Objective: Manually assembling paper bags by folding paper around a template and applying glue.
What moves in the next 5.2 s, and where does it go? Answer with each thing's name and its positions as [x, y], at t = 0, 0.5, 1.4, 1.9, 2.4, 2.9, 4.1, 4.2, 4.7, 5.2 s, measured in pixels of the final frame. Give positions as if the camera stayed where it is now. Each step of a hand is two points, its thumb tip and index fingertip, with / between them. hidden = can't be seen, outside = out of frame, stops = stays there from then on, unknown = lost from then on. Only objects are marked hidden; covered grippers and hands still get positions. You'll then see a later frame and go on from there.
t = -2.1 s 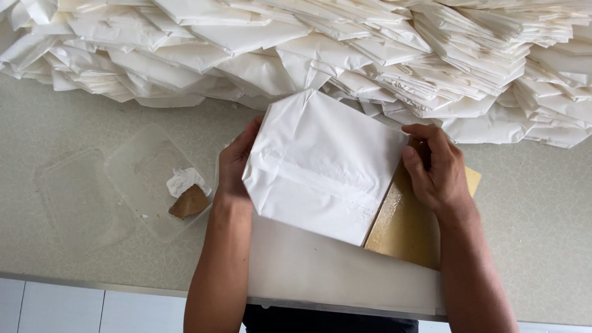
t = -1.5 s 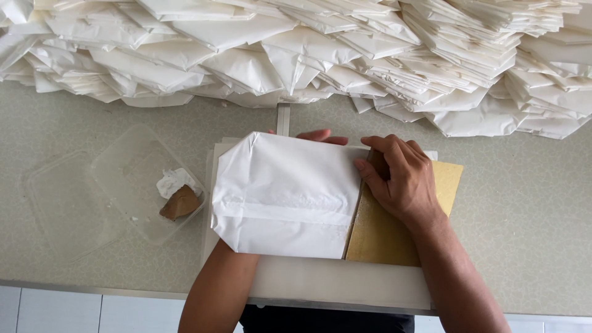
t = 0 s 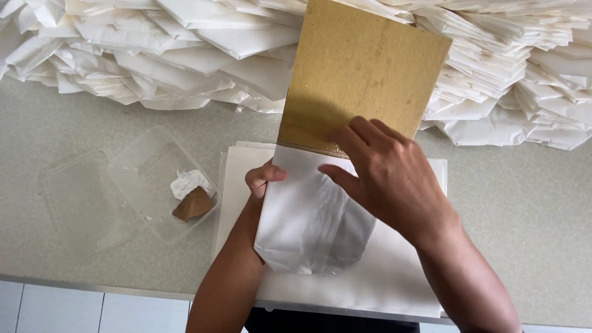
white paper bag: [314, 213] [317, 216] [317, 214] [318, 213] [318, 215] [322, 220] [332, 232] [333, 232] [321, 221] [336, 265]
brown cardboard template: [347, 116] [356, 115] [359, 116] [354, 117] [357, 117] [358, 117] [366, 126] [367, 126] [368, 126] [393, 152]
left hand: [288, 187]/[312, 161] [283, 172]/[297, 156] [287, 179]/[306, 156] [287, 180]/[315, 149] [288, 182]/[313, 145] [288, 184]/[311, 142] [306, 190]/[324, 146] [307, 190]/[328, 149] [300, 184]/[322, 149] [302, 175]/[345, 148]
right hand: [322, 169]/[334, 142] [334, 175]/[346, 159] [341, 174]/[348, 177] [339, 173]/[345, 174] [341, 171]/[349, 174] [341, 172]/[350, 176] [334, 173]/[365, 197] [333, 174]/[367, 198] [330, 183]/[348, 186] [353, 217]/[369, 207]

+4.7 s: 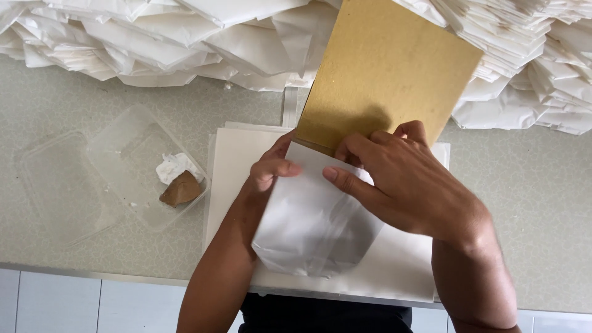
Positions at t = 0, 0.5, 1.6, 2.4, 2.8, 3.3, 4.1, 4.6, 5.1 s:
white paper bag: [317, 213] [333, 261] [329, 170] [322, 176] [322, 173] [320, 172] [318, 171] [318, 170] [358, 165]
brown cardboard template: [372, 109] [400, 141] [455, 166] [439, 165] [439, 169] [436, 170] [431, 165] [408, 191] [434, 235]
left hand: [296, 172]/[320, 133] [298, 164]/[345, 133] [288, 147]/[290, 123] [283, 147]/[287, 121] [281, 148]/[285, 128] [278, 148]/[281, 126] [272, 141]/[276, 123] [271, 141]/[274, 130] [287, 157]/[272, 161]
right hand: [329, 174]/[348, 176] [353, 210]/[370, 200] [391, 193]/[385, 189] [409, 217]/[375, 187] [402, 234]/[370, 188] [399, 247]/[385, 182] [410, 220]/[406, 183] [401, 158]/[412, 143] [456, 112]/[469, 151]

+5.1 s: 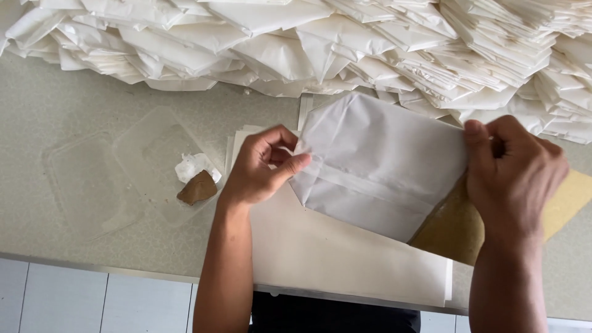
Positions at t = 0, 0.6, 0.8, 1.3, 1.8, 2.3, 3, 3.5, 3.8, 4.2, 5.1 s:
white paper bag: [375, 166] [365, 186] [242, 146] [368, 228] [365, 263] [363, 258] [369, 209] [392, 217] [371, 204] [380, 205] [368, 181]
brown cardboard template: [453, 227] [446, 248] [451, 206] [416, 182] [401, 254] stops
left hand: [308, 157]/[293, 160] [287, 168]/[281, 184] [172, 161]/[164, 165] [284, 171]/[286, 182] [340, 211]/[331, 227] [333, 204]/[327, 222] [329, 190]/[323, 186] [326, 226]/[322, 216] [322, 184]/[323, 174] [344, 180]/[337, 179] [321, 138]/[322, 139]
right hand: [469, 118]/[481, 155] [491, 164]/[472, 163] [518, 167]/[505, 170] [424, 157]/[412, 162] [371, 207]/[371, 216] [391, 204]/[387, 218] [421, 196]/[420, 191] [457, 202]/[464, 190] [440, 192]/[445, 185] [457, 185]/[448, 192] [432, 187]/[435, 201]

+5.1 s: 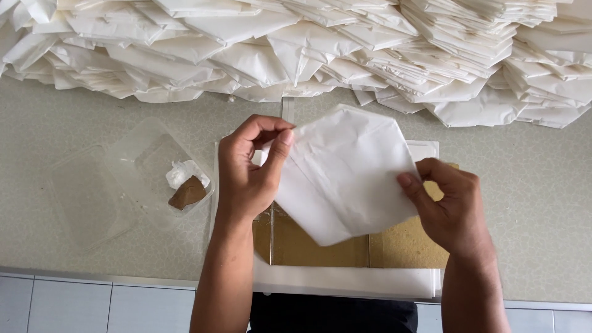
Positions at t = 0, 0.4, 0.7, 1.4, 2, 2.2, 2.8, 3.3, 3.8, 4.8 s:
white paper bag: [342, 174] [353, 149] [348, 170] [381, 83] hidden outside hidden hidden hidden hidden
flat white paper sheet: [333, 280] [333, 280] [333, 280] [333, 280] [333, 280] [333, 280] [333, 280] [333, 280] [342, 148] [341, 152]
left hand: [291, 135]/[293, 136] [281, 127]/[280, 130] [299, 153]/[300, 149] [296, 64]/[284, 44] unknown
right hand: [406, 177]/[411, 190] [417, 166]/[435, 147] [416, 155]/[471, 127] [466, 78]/[480, 76] outside outside [401, 48]/[409, 29] [373, 185]/[381, 142] [369, 186]/[384, 151] [365, 185]/[421, 130]

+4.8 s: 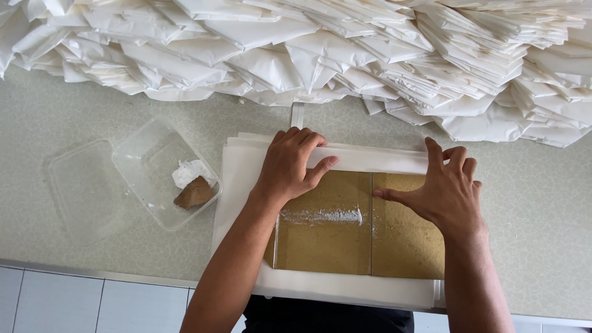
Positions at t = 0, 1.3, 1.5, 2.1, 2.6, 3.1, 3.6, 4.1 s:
brown cardboard template: [363, 223] [371, 168] [374, 180] [340, 154] [339, 149] [343, 150] [339, 155] [338, 156]
flat white paper sheet: [352, 161] [332, 268] stops
left hand: [339, 159]/[323, 147] [294, 151]/[301, 147] [310, 185]/[311, 170] [301, 122]/[300, 127] [303, 123]/[299, 118] [305, 128]/[299, 119] [299, 132]/[293, 125] [299, 133]/[289, 130]
right hand: [372, 194]/[429, 143] [464, 139]/[499, 101] [438, 118]/[459, 94] [371, 86]/[383, 97] [415, 113]/[413, 107] [450, 107]/[415, 111] [401, 153]/[414, 141] [399, 156]/[409, 137]

